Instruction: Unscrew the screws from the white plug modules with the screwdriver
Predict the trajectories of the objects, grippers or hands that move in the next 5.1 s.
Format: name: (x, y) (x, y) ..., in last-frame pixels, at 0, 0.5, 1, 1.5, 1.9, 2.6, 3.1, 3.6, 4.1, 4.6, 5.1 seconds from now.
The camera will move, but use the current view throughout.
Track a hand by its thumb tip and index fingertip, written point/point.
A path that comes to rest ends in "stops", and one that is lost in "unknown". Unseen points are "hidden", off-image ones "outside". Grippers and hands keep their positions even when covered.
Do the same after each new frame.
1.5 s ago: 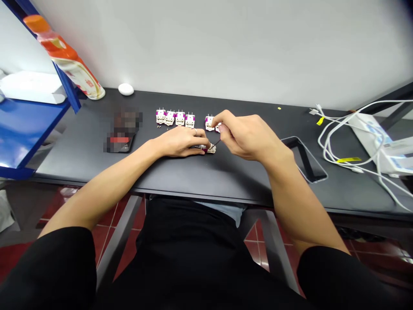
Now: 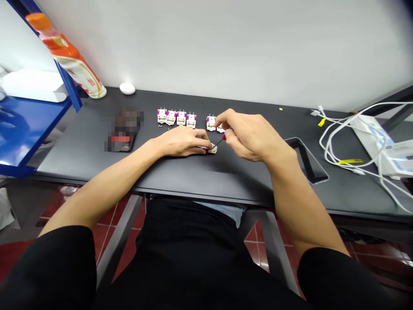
small screwdriver with purple and red handle: (223, 138) (222, 139) (223, 138) (223, 138) (223, 139) (218, 144) (223, 142) (224, 138) (224, 136) (225, 130) (222, 133)
white and purple plug module: (210, 149) (210, 149) (210, 149) (210, 149) (210, 149) (209, 148) (200, 131) (199, 137) (198, 134) (201, 138) (202, 145)
left hand: (204, 153)/(210, 149) (204, 153)/(210, 150) (204, 152)/(210, 150) (204, 152)/(210, 150) (204, 152)/(210, 149) (203, 152)/(208, 150) (192, 133)/(202, 128) (197, 137)/(210, 138) (197, 137)/(209, 133) (200, 144)/(204, 134) (198, 150)/(199, 143)
right hand: (225, 131)/(214, 126) (221, 129)/(216, 126) (223, 128)/(215, 126) (223, 128)/(216, 125) (224, 128)/(217, 125) (222, 130)/(214, 130) (226, 128)/(217, 126) (221, 129)/(215, 127) (214, 137)/(214, 136) (217, 129)/(215, 123) (213, 133)/(213, 129)

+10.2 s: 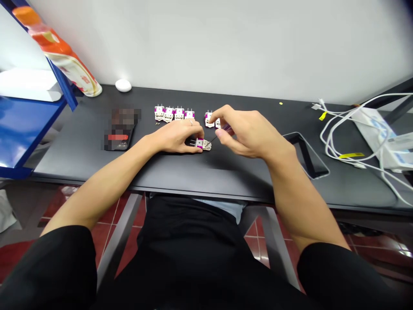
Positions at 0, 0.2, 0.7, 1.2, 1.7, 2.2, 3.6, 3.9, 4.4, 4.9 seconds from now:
small screwdriver with purple and red handle: (219, 134) (219, 135) (220, 134) (221, 131) (221, 131) (221, 130) (222, 131) (222, 130) (226, 127) (226, 128)
left hand: (199, 149)/(200, 141) (199, 150)/(200, 141) (199, 149)/(200, 141) (200, 150)/(200, 141) (199, 149)/(200, 142) (199, 150)/(199, 141) (200, 149)/(203, 141) (201, 149)/(205, 143) (197, 145)/(202, 133) (196, 132)/(204, 135)
right hand: (219, 131)/(208, 124) (222, 125)/(211, 123) (222, 125)/(211, 122) (223, 124)/(212, 119) (222, 123)/(212, 120) (223, 124)/(212, 121) (224, 123)/(214, 120) (222, 123)/(214, 118) (228, 118)/(219, 113) (227, 119)/(217, 115)

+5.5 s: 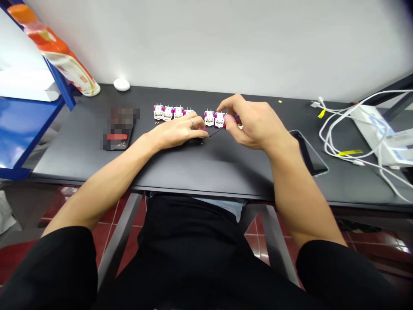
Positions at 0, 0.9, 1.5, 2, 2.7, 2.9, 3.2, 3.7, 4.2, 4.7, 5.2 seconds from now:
small screwdriver with purple and red handle: (225, 126) (241, 103) (215, 138) (206, 135) (205, 127) (204, 126) (214, 120) (217, 125) (234, 97) (232, 113) (222, 114)
white and purple plug module: (209, 118) (209, 118) (209, 118) (209, 118) (209, 118) (209, 118) (210, 116) (211, 122) (213, 145) (209, 140) (208, 140)
left hand: (198, 132)/(208, 134) (200, 115)/(203, 108) (196, 126)/(204, 118) (196, 121)/(200, 115) (194, 127)/(193, 130) (193, 126)/(192, 127) (193, 123)/(195, 123) (191, 117)/(194, 118) (203, 146)/(210, 145) (204, 147)/(202, 137) (203, 146)/(201, 138)
right hand: (226, 117)/(217, 113) (226, 107)/(224, 114) (209, 145)/(210, 145) (202, 138)/(203, 142) (203, 129)/(199, 132) (203, 128)/(200, 131) (210, 122)/(206, 123) (210, 129)/(217, 135) (230, 98)/(218, 99) (231, 100)/(225, 111) (214, 108)/(215, 116)

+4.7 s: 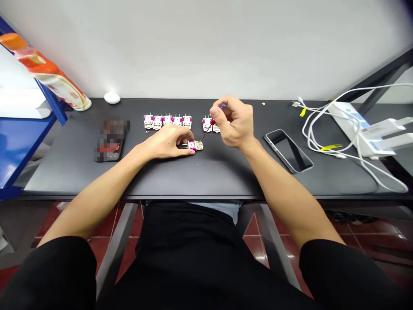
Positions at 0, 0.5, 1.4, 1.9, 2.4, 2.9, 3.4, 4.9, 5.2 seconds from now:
small screwdriver with purple and red handle: (214, 120) (206, 120) (203, 136) (203, 136) (205, 137) stops
left hand: (194, 153)/(191, 143) (193, 151)/(191, 144) (198, 156)/(197, 150) (194, 151)/(191, 145) (196, 154)/(194, 146) (197, 154)/(196, 146) stops
right hand: (210, 108)/(208, 117) (197, 117)/(201, 122) (199, 127)/(196, 129) (204, 125)/(195, 120) (205, 124)/(195, 122) (205, 124)/(196, 123) (205, 125)/(198, 126) stops

